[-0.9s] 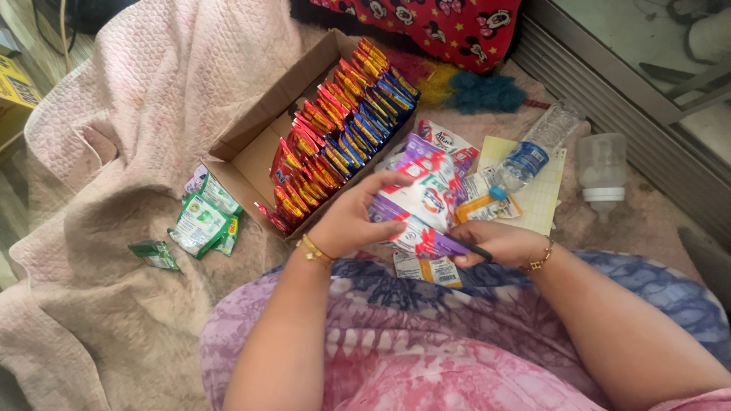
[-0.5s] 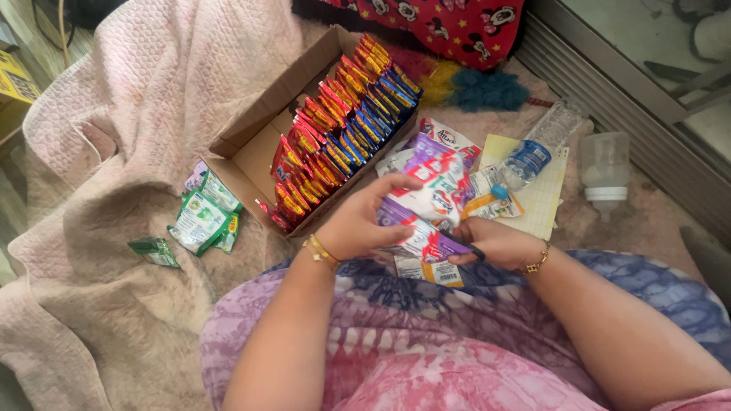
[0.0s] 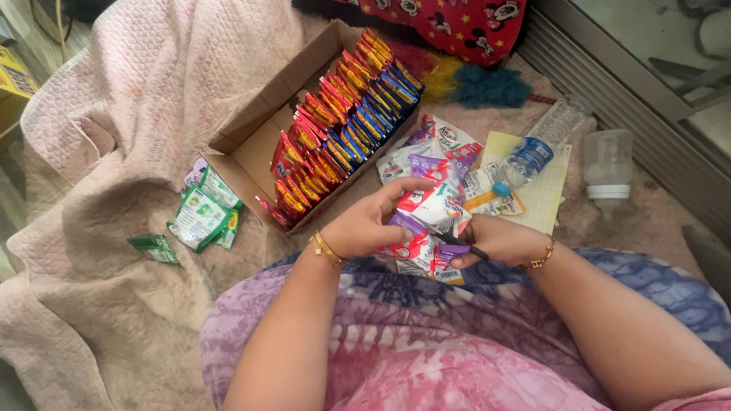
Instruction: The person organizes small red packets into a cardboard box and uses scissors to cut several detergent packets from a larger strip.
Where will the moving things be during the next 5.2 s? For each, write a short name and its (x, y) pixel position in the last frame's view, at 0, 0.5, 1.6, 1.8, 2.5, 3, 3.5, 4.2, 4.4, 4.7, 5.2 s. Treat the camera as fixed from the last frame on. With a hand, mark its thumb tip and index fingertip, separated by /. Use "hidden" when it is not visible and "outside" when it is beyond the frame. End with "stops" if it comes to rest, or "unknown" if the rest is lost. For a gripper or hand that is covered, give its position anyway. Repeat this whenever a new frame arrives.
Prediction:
black-handled scissors: (457, 242) (447, 251) (499, 212) (478, 215) (482, 215) (480, 224) (472, 229) (469, 233) (466, 236) (454, 233) (452, 235)
purple and white detergent packet strip: (431, 219) (431, 235) (381, 168) (379, 158) (394, 169) (396, 172) (408, 185) (418, 194) (420, 199) (433, 208) (440, 235)
left hand: (409, 242)/(434, 187) (421, 263)/(450, 206) (367, 179)/(353, 141) (370, 183)/(353, 136) (381, 197)/(370, 143) (383, 201)/(375, 149) (394, 209)/(395, 159) (408, 221)/(414, 170) (408, 223)/(414, 172) (424, 237)/(435, 183) (435, 251)/(445, 193)
right hand: (451, 269)/(434, 252) (443, 273)/(426, 256) (487, 231)/(470, 209) (483, 234)/(465, 227) (501, 237)/(489, 233) (486, 245)/(481, 238) (471, 246)/(471, 244) (462, 246)/(454, 248) (460, 248)/(454, 250) (455, 248)/(451, 249) (455, 250)/(441, 248)

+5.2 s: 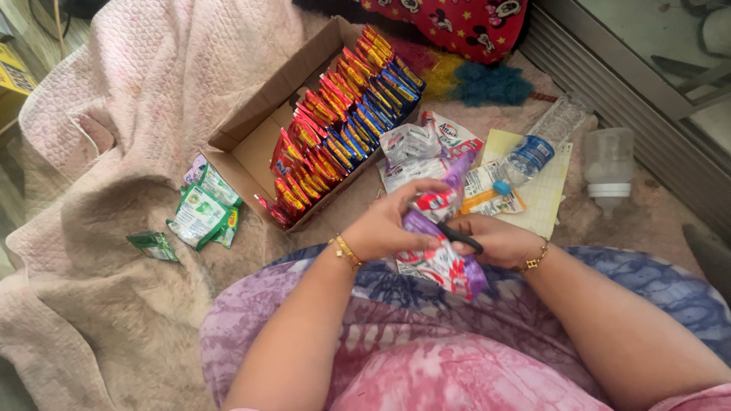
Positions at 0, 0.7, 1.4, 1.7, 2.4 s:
black-handled scissors: (452, 234) (523, 188) (531, 204) stops
single purple and white detergent packet: hidden (424, 184) (444, 163) (433, 171) (433, 171)
left hand: (435, 250)/(446, 191) (413, 228)/(420, 191) (414, 199)/(392, 163) (216, 150)/(195, 140) (214, 202)/(186, 181)
right hand: (455, 249)/(442, 246) (545, 179)/(560, 182) (465, 180)/(452, 193) (465, 188)/(462, 192) (461, 188)/(459, 188)

